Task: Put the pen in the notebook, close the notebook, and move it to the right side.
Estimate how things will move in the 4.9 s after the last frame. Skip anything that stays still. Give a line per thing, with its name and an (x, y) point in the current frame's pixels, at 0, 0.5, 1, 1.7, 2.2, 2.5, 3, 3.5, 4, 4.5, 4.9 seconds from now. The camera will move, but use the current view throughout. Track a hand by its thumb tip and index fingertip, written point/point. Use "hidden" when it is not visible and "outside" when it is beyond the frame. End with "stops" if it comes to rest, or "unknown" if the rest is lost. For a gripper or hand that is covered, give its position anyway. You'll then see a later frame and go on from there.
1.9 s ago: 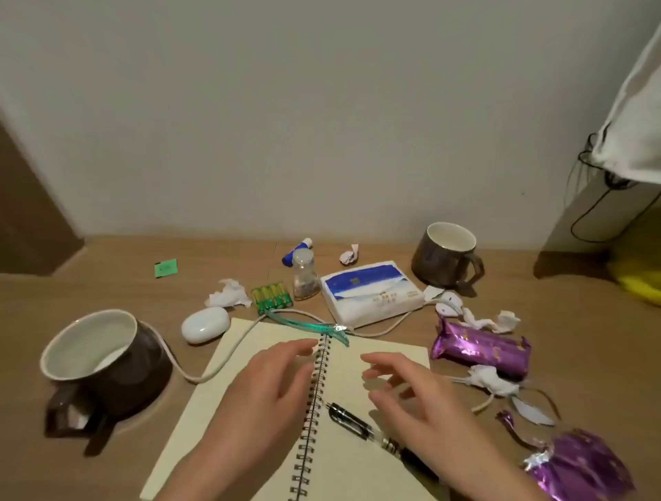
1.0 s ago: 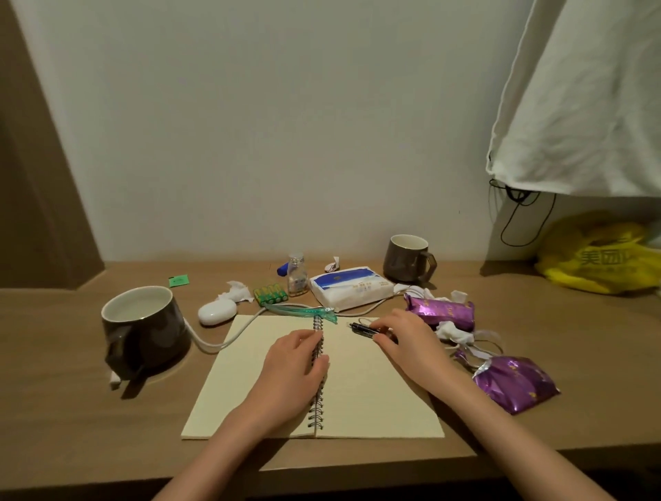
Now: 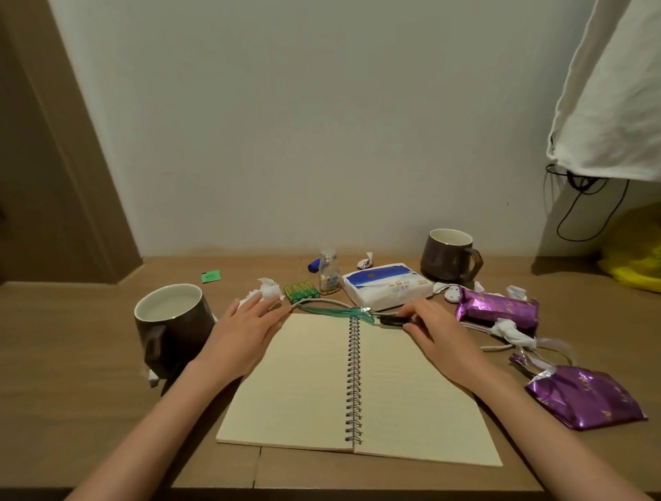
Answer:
black pen: (395, 320) (393, 327) (385, 334) (409, 324) (382, 330) (395, 349) (408, 367) (412, 369) (410, 365) (435, 364) (433, 362)
spiral notebook with tan cover: (354, 382) (354, 382) (354, 422) (359, 421) (365, 427) (366, 428) (369, 428) (368, 428) stops
left hand: (274, 328)/(286, 309) (269, 305)/(281, 286) (359, 344)/(355, 321) (368, 343)/(368, 326) (376, 322)/(381, 329) (375, 321)/(380, 328) (377, 322)/(380, 331) (375, 336)/(376, 321) (332, 453)/(344, 404) (332, 456)/(345, 409) outside/(304, 444)
right hand: (403, 323)/(397, 317) (400, 330)/(393, 321) (389, 340)/(381, 327) (394, 303)/(392, 283) (375, 321)/(374, 310) (382, 331)/(385, 317) (394, 350)/(401, 338) (395, 357)/(402, 341) (393, 353)/(400, 330) (423, 349)/(422, 327) (419, 348)/(421, 326)

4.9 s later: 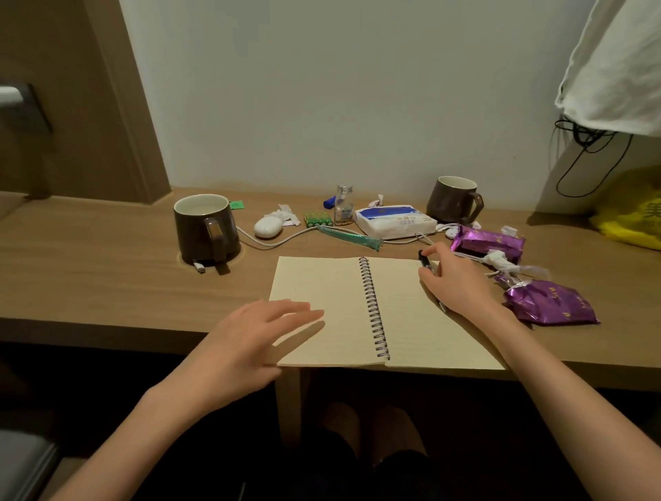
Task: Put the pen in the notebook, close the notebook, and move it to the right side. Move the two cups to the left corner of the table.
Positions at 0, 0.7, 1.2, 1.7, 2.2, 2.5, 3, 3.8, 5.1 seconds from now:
black pen: (431, 277) (398, 282) (397, 267) (395, 251) (399, 233) (401, 221) (481, 147) hidden hidden
spiral notebook with tan cover: (374, 312) (356, 300) (376, 299) (381, 308) (376, 307) (383, 296) (447, 229) (584, 238) (562, 236)
left hand: (297, 367)/(328, 305) (337, 286)/(324, 254) (396, 343)/(416, 291) (375, 306)/(374, 269) (365, 283)/(342, 238) (372, 271)/(342, 218) (434, 202)/(397, 146) (513, 238)/(509, 216) (492, 246)/(499, 218)
right hand: (420, 265)/(423, 249) (403, 257)/(398, 253) (437, 263)/(429, 254) (413, 281)/(413, 256) (404, 295)/(420, 257) (420, 279)/(436, 249) (483, 219)/(515, 185) (632, 233)/(634, 228) (547, 267)/(552, 249)

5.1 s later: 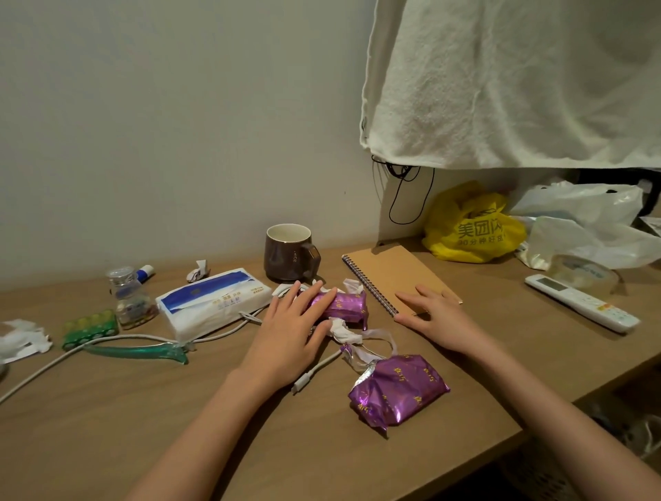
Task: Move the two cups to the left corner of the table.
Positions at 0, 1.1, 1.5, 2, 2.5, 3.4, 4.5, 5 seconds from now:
brown mug: (289, 253) (289, 253) (289, 253) (286, 255) (286, 219) outside outside outside
left hand: (331, 317)/(333, 279) (296, 318)/(302, 288) (198, 377)/(210, 346) (190, 393)/(202, 357) (187, 391)/(200, 360) outside outside outside
right hand: (394, 316)/(396, 290) (383, 312)/(374, 292) (315, 276)/(314, 248) (304, 244)/(303, 262) (301, 213)/(304, 224) outside outside outside

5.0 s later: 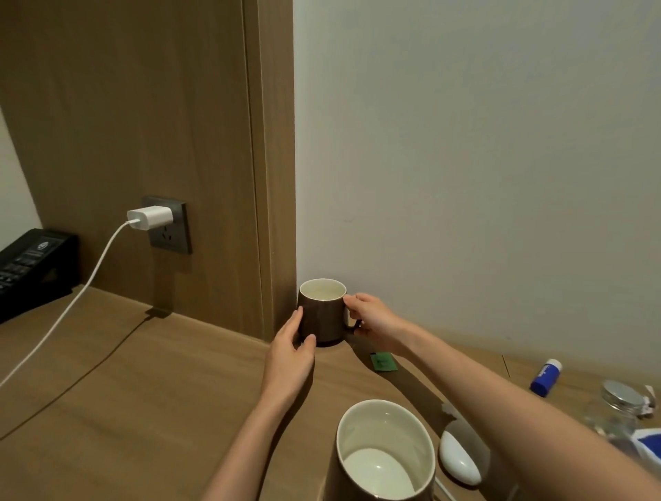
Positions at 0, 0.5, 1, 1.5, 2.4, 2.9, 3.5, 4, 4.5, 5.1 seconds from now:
brown mug: (323, 311) (321, 308) (322, 303) stops
brown mug: (382, 457) (382, 457) (382, 457) (382, 457) (384, 476) (316, 358) (296, 344) (293, 337) stops
left hand: (311, 334)/(301, 304) (315, 339)/(304, 309) (318, 329)/(311, 298) (356, 437)/(360, 379) outside/(349, 405) (316, 384)/(283, 328) (295, 360)/(268, 320) (292, 350)/(266, 314) stops
right hand: (346, 296)/(346, 308) (342, 291)/(344, 308) (371, 294)/(374, 285) outside/(420, 478) (442, 484)/outside (354, 347)/(349, 371) (324, 331)/(320, 345) (318, 319)/(317, 343) (357, 305)/(356, 292) (329, 313)/(328, 311)

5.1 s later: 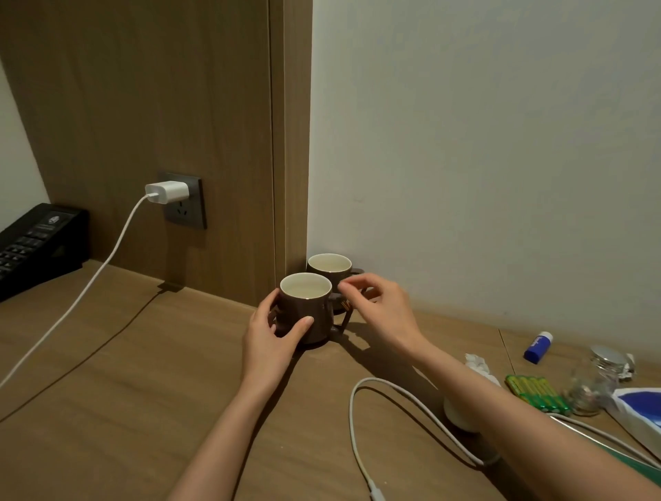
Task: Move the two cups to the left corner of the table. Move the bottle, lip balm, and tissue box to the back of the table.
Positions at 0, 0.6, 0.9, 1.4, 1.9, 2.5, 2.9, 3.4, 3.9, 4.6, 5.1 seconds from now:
small glass bottle: (596, 381) (596, 381) (596, 381) (596, 381) (603, 377) (566, 369) (539, 360) (529, 356) (532, 356) (537, 360) (582, 371)
blue lip balm tube: (538, 347) (538, 347) (538, 347) (538, 347) (538, 347) (538, 347) (538, 347) (538, 347) (537, 351) outside outside
small crumpled paper scrap: (628, 366) (628, 366) (628, 366) (628, 366) (628, 366) (619, 359) (589, 371) (648, 486) stops
left hand: (307, 319)/(277, 286) (311, 315)/(273, 278) (368, 317)/(368, 283) (653, 419)/(628, 361) (644, 400)/(588, 343) (582, 378)/(562, 346) (553, 369)/(535, 347) (547, 365)/(521, 337) (545, 362)/(528, 340) (548, 369)/(523, 338) (646, 372)/(625, 321)
right hand: (343, 284)/(340, 283) (369, 300)/(362, 282) (506, 319)/(489, 298) outside outside (617, 366)/(598, 346) (614, 359)/(590, 351) (645, 424)/(615, 409) (544, 354)/(525, 341) outside outside

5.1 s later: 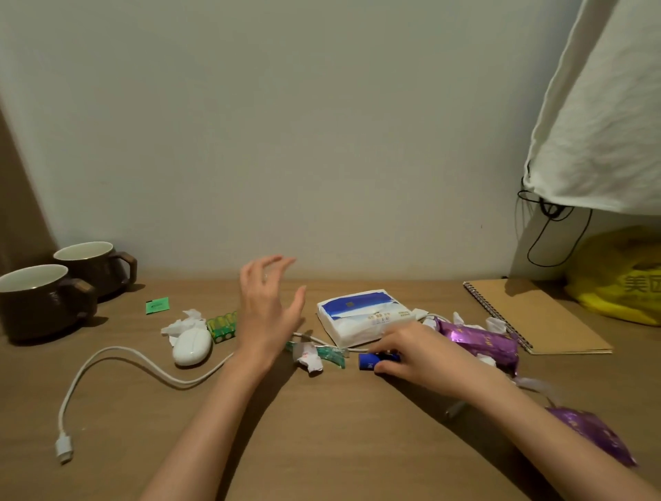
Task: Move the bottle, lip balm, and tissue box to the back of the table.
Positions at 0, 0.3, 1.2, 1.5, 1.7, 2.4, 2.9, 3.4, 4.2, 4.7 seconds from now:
small glass bottle: (262, 295) (266, 294) (266, 294) (266, 294) (266, 294) (266, 294) (263, 298) (283, 276) (288, 266) (292, 256)
white and blue tissue pack: (365, 315) (366, 313) (334, 289) stops
left hand: (303, 285)/(290, 252) (361, 325)/(357, 297) (334, 307)/(320, 286) (329, 304)/(317, 285) (326, 305)/(315, 285) (283, 280)/(274, 246) (275, 310)/(260, 274) (292, 286)/(276, 267) (294, 272)/(271, 251) (313, 285)/(312, 264)
right hand: (370, 362)/(362, 350) (387, 320)/(376, 308) (346, 296)/(338, 285) (344, 299)/(337, 276) (335, 305)/(328, 281) (350, 293)/(338, 271) (342, 302)/(337, 282) (342, 301)/(336, 283) (342, 303)/(336, 283) (363, 274)/(355, 259)

